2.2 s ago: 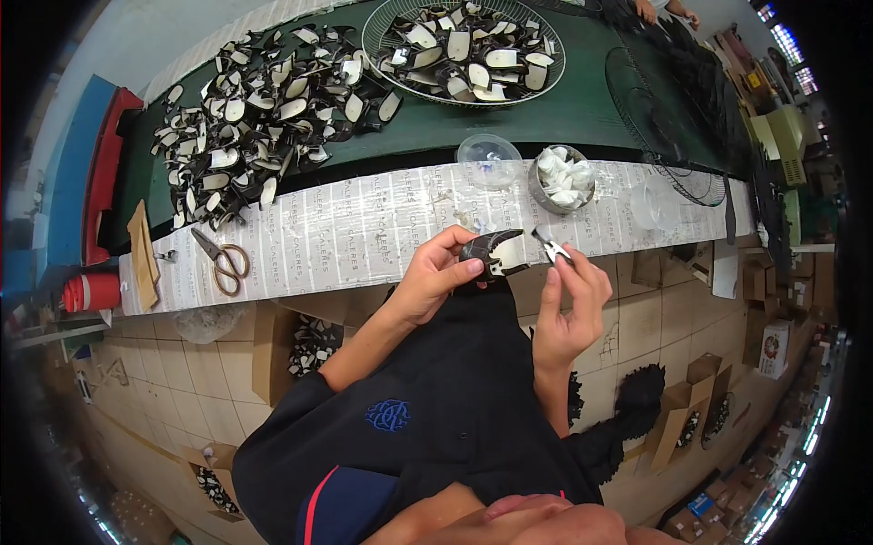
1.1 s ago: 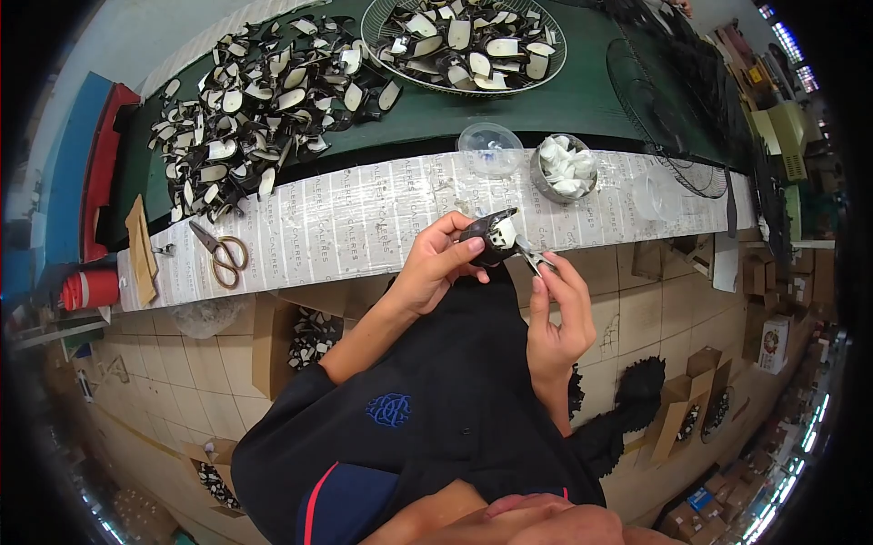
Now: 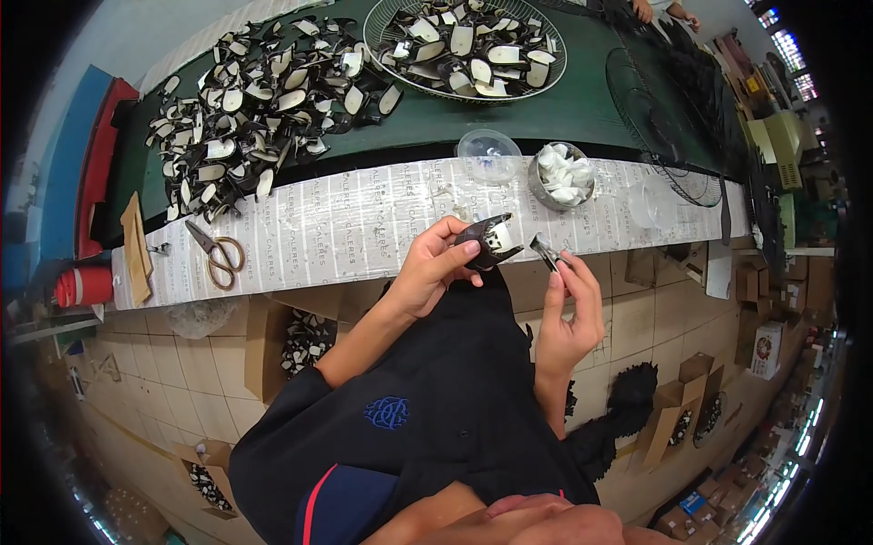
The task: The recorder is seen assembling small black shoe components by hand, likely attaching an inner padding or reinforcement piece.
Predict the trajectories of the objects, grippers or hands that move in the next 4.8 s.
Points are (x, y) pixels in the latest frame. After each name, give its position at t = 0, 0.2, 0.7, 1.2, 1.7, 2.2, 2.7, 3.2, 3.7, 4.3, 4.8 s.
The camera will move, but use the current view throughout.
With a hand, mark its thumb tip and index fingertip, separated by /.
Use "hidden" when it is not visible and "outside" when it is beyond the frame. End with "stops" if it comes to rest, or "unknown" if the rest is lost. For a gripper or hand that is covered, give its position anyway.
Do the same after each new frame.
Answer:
metal clip holding a cotton pad: (546, 252) (539, 255) (550, 256) (513, 255) (550, 246) (573, 261) hidden hidden hidden hidden (507, 213)
black and cream shoe component: (488, 240) (490, 241) (490, 243) (488, 242) (495, 204) hidden hidden hidden hidden hidden hidden
left hand: (475, 245)/(476, 237) (475, 245)/(476, 239) (476, 245)/(477, 240) (478, 245)/(478, 238) (494, 207)/(491, 198) (652, 182)/(668, 173) unknown
right hand: (556, 277)/(563, 265) (551, 279)/(558, 266) (566, 278)/(572, 266) (530, 276)/(535, 264) (564, 264)/(567, 252) (592, 275)/(586, 264) (520, 245)/(510, 240) (526, 214)/(517, 208) stops

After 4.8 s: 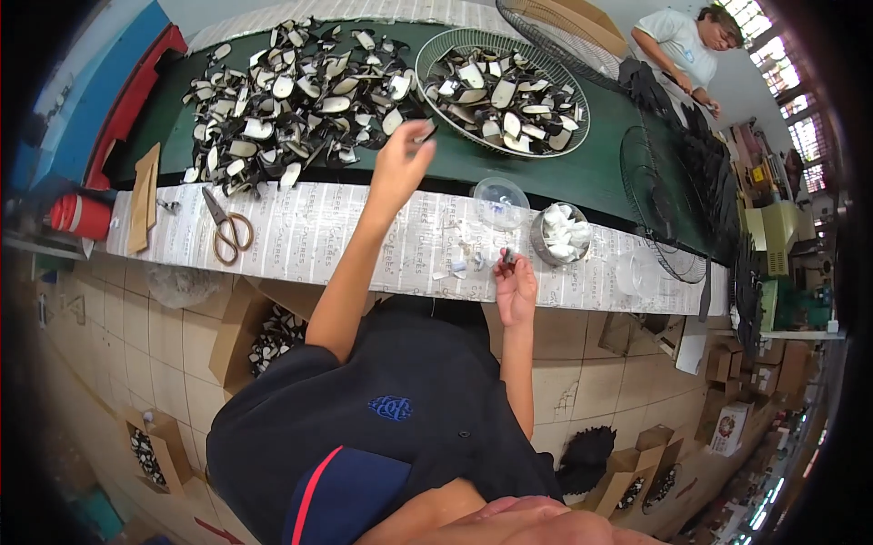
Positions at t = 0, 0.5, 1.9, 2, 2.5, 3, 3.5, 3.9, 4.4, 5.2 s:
metal clip holding a cotton pad: (506, 259) (511, 261) (511, 275) (508, 279) (494, 296) (479, 291) (473, 303) (533, 335) (477, 341) (449, 353)
black and cream shoe component: (423, 131) (422, 133) (445, 254) (443, 258) (465, 279) (467, 281) (465, 281) (440, 287) (446, 302) (452, 301)
left hand: (435, 145)/(431, 124) (415, 136)/(413, 132) (432, 259)/(437, 233) (431, 264)/(437, 236) (445, 285)/(454, 260) (448, 291)/(453, 267) (446, 289)/(450, 267) (431, 285)/(432, 272) (427, 299)/(433, 284) (434, 301)/(437, 283)
right hand: (524, 264)/(516, 256) (524, 263)/(518, 260) (533, 284)/(527, 288) (532, 288)/(526, 291) (505, 313)/(510, 304) (485, 310)/(496, 303) (485, 319)/(494, 311) (560, 338)/(541, 332) (487, 362)/(499, 345) (453, 371)/(467, 359)

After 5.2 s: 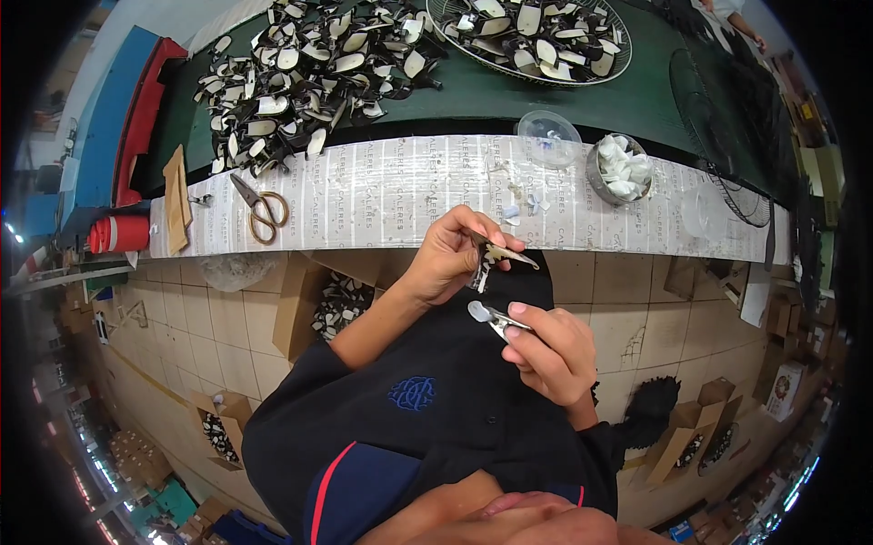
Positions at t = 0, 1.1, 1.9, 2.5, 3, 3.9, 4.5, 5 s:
metal clip holding a cotton pad: (495, 319) (476, 308) (586, 275) (548, 250) (560, 239) (601, 256) (552, 254) (564, 251)
black and cream shoe component: (496, 256) (483, 268) (524, 248) (530, 247) (532, 248) (532, 247) (527, 233) (523, 230)
left hand: (477, 256)/(479, 235) (469, 274)/(462, 245) (501, 266)/(504, 239) (514, 265)/(514, 242) (514, 265)/(514, 243) (508, 258)/(513, 241) (510, 248)/(511, 234) (506, 241)/(507, 231)
right hand: (501, 340)/(516, 325) (488, 335)/(499, 332) (618, 289)/(607, 281) (557, 271)/(562, 260) (561, 263)/(571, 249) (623, 279)/(614, 260) (556, 276)/(566, 263) (565, 273)/(577, 262)

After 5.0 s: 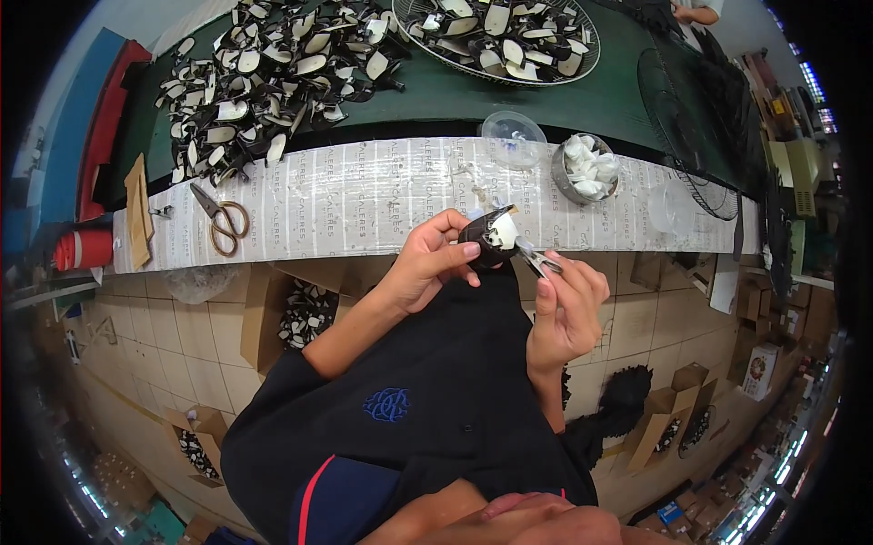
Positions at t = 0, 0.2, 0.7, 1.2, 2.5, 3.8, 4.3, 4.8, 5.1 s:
metal clip holding a cotton pad: (535, 256) (528, 252) (542, 253) (555, 249) (583, 256) (558, 238) (545, 229) (554, 238) (560, 238)
black and cream shoe component: (491, 236) (489, 234) (495, 233) (496, 234) (510, 45) hidden hidden hidden hidden
left hand: (474, 247)/(475, 236) (476, 246)/(475, 235) (477, 242)/(478, 234) (476, 236)/(479, 236) (482, 52)/(461, 17) (388, 144)/(390, 136) (386, 142)/(388, 135) stops
right hand: (536, 278)/(547, 267) (530, 275)/(540, 263) (549, 271)/(558, 261) (562, 266)/(569, 257) (600, 275)/(598, 265) (576, 244)/(565, 242) (567, 236)/(556, 235) (576, 246)/(566, 243) (582, 246)/(570, 243)

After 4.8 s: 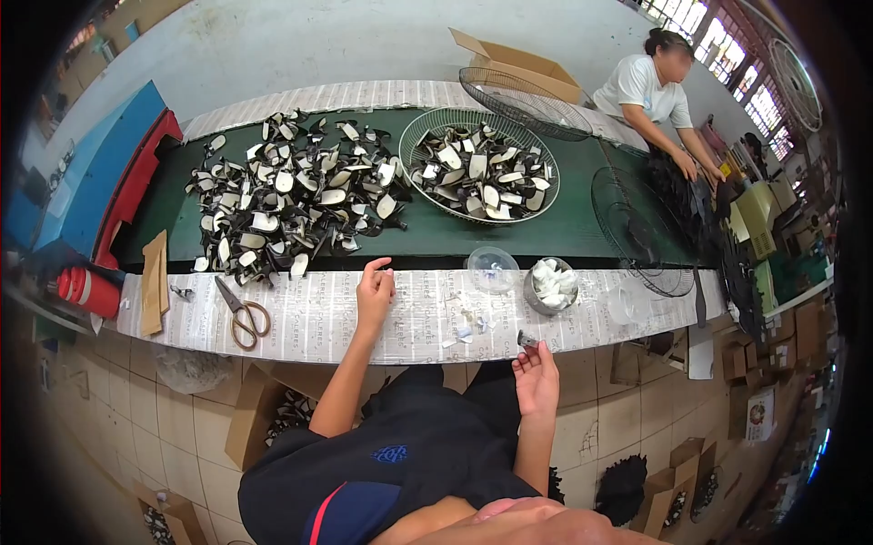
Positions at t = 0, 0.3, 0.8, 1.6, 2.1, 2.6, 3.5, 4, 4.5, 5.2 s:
metal clip holding a cotton pad: (528, 342) (532, 342) (524, 334) (525, 335) (521, 324) (515, 332) (513, 333) (511, 343) (511, 326) (531, 334)
left hand: (392, 271)/(391, 264) (390, 273)/(389, 263) (388, 272)/(388, 263) (389, 271)/(389, 263) (387, 271)/(388, 263) (388, 271)/(389, 263) (385, 270)/(387, 263) (389, 270)/(392, 263) (384, 270)/(386, 263) (397, 215)/(388, 207)
right hand: (546, 345)/(538, 344) (551, 344)/(541, 344) (543, 337)/(534, 337) (542, 337)/(533, 338) (539, 326)/(531, 326) (533, 334)/(524, 334) (531, 335)/(523, 336) (528, 345)/(521, 346) (529, 328)/(522, 329) (548, 337)/(539, 338)

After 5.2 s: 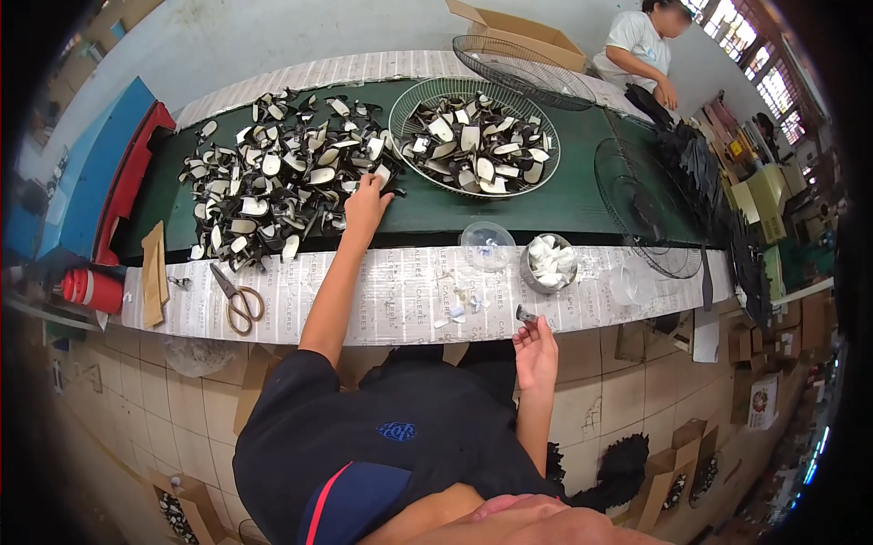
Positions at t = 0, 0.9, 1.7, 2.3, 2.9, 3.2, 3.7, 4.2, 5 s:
metal clip holding a cotton pad: (527, 316) (525, 324) (523, 305) (517, 304) (510, 301) (516, 300) (572, 302) (605, 335) (507, 303)
black and cream shoe component: (370, 185) (416, 229) (406, 263) stops
left hand: (389, 192)/(380, 185) (401, 227)/(408, 230) (387, 263)/(394, 266) (393, 267)/(398, 269) (395, 268)/(400, 269) (393, 270)/(397, 271) (390, 268)/(395, 269) (390, 268)/(395, 269) (383, 263)/(389, 257)
right hand: (544, 320)/(535, 320) (543, 329)/(536, 328) (539, 309)/(530, 308) (534, 309)/(526, 308) (529, 305)/(521, 304) (534, 304)/(527, 305) (579, 315)/(575, 311) (601, 345)/(599, 334) (520, 312)/(514, 309)

